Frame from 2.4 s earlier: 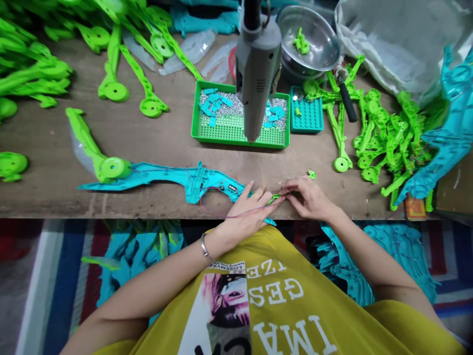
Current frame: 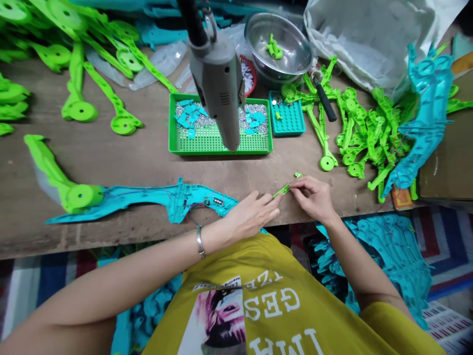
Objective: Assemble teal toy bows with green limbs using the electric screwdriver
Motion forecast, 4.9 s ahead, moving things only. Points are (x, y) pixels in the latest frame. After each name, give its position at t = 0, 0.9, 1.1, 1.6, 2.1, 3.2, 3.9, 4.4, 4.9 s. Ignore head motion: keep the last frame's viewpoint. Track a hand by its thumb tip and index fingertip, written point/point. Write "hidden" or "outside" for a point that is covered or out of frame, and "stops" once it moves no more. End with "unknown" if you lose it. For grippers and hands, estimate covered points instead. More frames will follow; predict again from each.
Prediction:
green limb base half: (284, 189) (283, 190) (284, 190) (286, 189) (274, 198) (266, 202) (280, 194) (273, 199) (280, 193)
left hand: (266, 214)/(270, 215) (265, 215)/(271, 214) (265, 215)/(270, 214) (263, 215)/(270, 213) (270, 218)/(260, 211) (256, 206)/(254, 210) (252, 216)/(250, 216) (234, 203)/(232, 207) (232, 206)/(231, 213)
right hand: (293, 188)/(290, 189) (292, 188)/(293, 183) (291, 190)/(289, 186) (296, 200)/(290, 182) (282, 196)/(273, 190) (266, 200)/(266, 201) (270, 202)/(253, 209) (268, 204)/(253, 209) (250, 214)/(241, 212)

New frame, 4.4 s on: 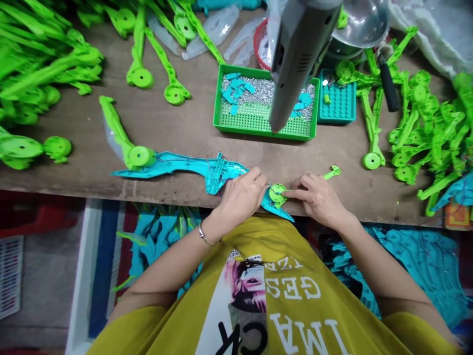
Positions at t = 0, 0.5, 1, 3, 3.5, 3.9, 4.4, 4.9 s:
green limb base half: (302, 188) (312, 183) (314, 182) (301, 188) (301, 188) (301, 188) (301, 188) (306, 187)
translucent plastic blade insert: hidden hidden hidden hidden hidden outside (321, 193) (317, 205)
left hand: (265, 185)/(262, 189) (264, 187)/(260, 194) (254, 183)/(253, 188) (256, 178)/(259, 185) (253, 182)/(259, 189) (264, 187)/(272, 187) (320, 223)/(313, 215) (288, 223)/(293, 191)
right hand: (299, 193)/(282, 194) (280, 198)/(271, 195) (273, 197)/(262, 190) (364, 47)/(369, 51) (386, 22)/(385, 27) (429, 38)/(430, 28) (318, 230)/(319, 224) (325, 202)/(319, 197)

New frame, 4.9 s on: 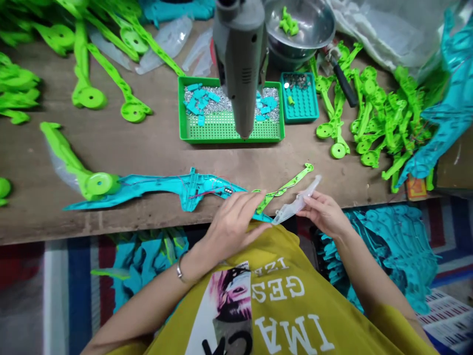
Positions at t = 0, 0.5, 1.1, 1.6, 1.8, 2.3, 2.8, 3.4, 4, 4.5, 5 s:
translucent plastic blade insert: (297, 202) (293, 197) (287, 198) (284, 197) (282, 197) (281, 197) (283, 196) (287, 193) stops
green limb cover half: (337, 126) (337, 126) (337, 126) (337, 126) (337, 126) (337, 126) (337, 126) (337, 126) (337, 126) (336, 128) (339, 138)
left hand: (271, 225)/(270, 194) (262, 219)/(266, 196) (262, 220)/(265, 197) (260, 220)/(265, 201) (260, 220)/(265, 202) (260, 221)/(265, 203) (259, 220)/(270, 208) (256, 215)/(268, 205) (258, 217)/(271, 204) (252, 219)/(266, 207) (247, 218)/(260, 207)
right hand: (303, 198)/(298, 195) (297, 191)/(292, 190) (290, 189)/(293, 193) (291, 187)/(294, 191) (291, 186)/(293, 191) (288, 188)/(292, 192) (286, 189)/(293, 195) (301, 161)/(313, 171) (344, 150)/(347, 143) (334, 149)/(325, 140) (380, 129)/(366, 120)

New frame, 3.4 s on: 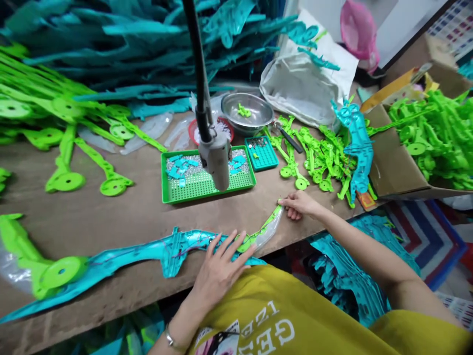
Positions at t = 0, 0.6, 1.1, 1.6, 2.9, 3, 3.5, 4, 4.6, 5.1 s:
green limb cover half: (296, 168) (296, 168) (295, 169) (300, 174) (279, 233) (278, 227) (269, 220) (267, 222) (270, 220) (270, 218)
left hand: (245, 260)/(255, 247) (248, 262)/(257, 245) (242, 265)/(252, 249) (236, 266)/(247, 251) (262, 261)/(271, 248) (262, 255)/(270, 243) (254, 243)/(265, 228) (257, 241)/(261, 226) (265, 251)/(261, 221) (262, 248)/(260, 220)
right hand: (276, 199)/(288, 205) (307, 182)/(307, 177) (299, 183)/(291, 178) (324, 165)/(314, 159) (290, 208)/(293, 205) (288, 203)/(291, 201) (280, 198)/(283, 198) (278, 201)/(284, 199) (276, 202)/(283, 198) (274, 200)/(281, 202)

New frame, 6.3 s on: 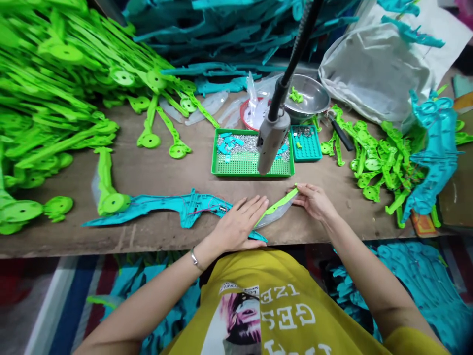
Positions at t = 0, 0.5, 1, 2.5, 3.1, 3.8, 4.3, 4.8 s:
grey electric screwdriver: (272, 141) (272, 140) (308, 131) (338, 164) (320, 135) (316, 131) (314, 187) (298, 187)
teal bow body with wiring: (190, 208) (180, 210) stops
green limb cover half: (279, 203) (279, 205) (282, 210) (278, 210) (280, 210) (282, 209) (278, 212) (277, 214)
left hand: (266, 244)/(269, 202) (261, 238)/(263, 209) (250, 234)/(254, 217) stops
right hand: (294, 183)/(296, 189) (249, 165)/(266, 144) (275, 133)/(281, 129) (301, 167)/(308, 164) (285, 139)/(292, 133) (280, 136)/(285, 135) (272, 198)/(274, 187) (261, 205)/(266, 197)

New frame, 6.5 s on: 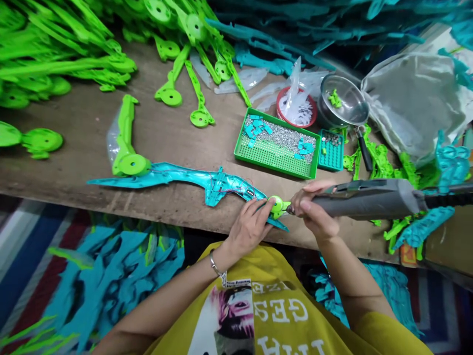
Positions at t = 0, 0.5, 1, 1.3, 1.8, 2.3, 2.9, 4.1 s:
grey electric screwdriver: (362, 199) (346, 180) (333, 164) (326, 156) (330, 153) stops
teal bow body with wiring: (215, 186) (216, 186) (216, 186) (215, 186) (237, 193) (243, 196) stops
green limb cover half: (281, 207) (278, 206) (285, 205) (299, 203) stops
teal bow cover half: hidden hidden hidden hidden (266, 27) (266, 27) (271, 16) (251, 58)
left hand: (272, 220)/(277, 198) (273, 220)/(276, 198) (275, 222)/(279, 203) (239, 222)/(227, 193) (246, 211)/(236, 175) (212, 64)/(208, 30) (211, 33)/(206, 42) (248, 78)/(240, 74)

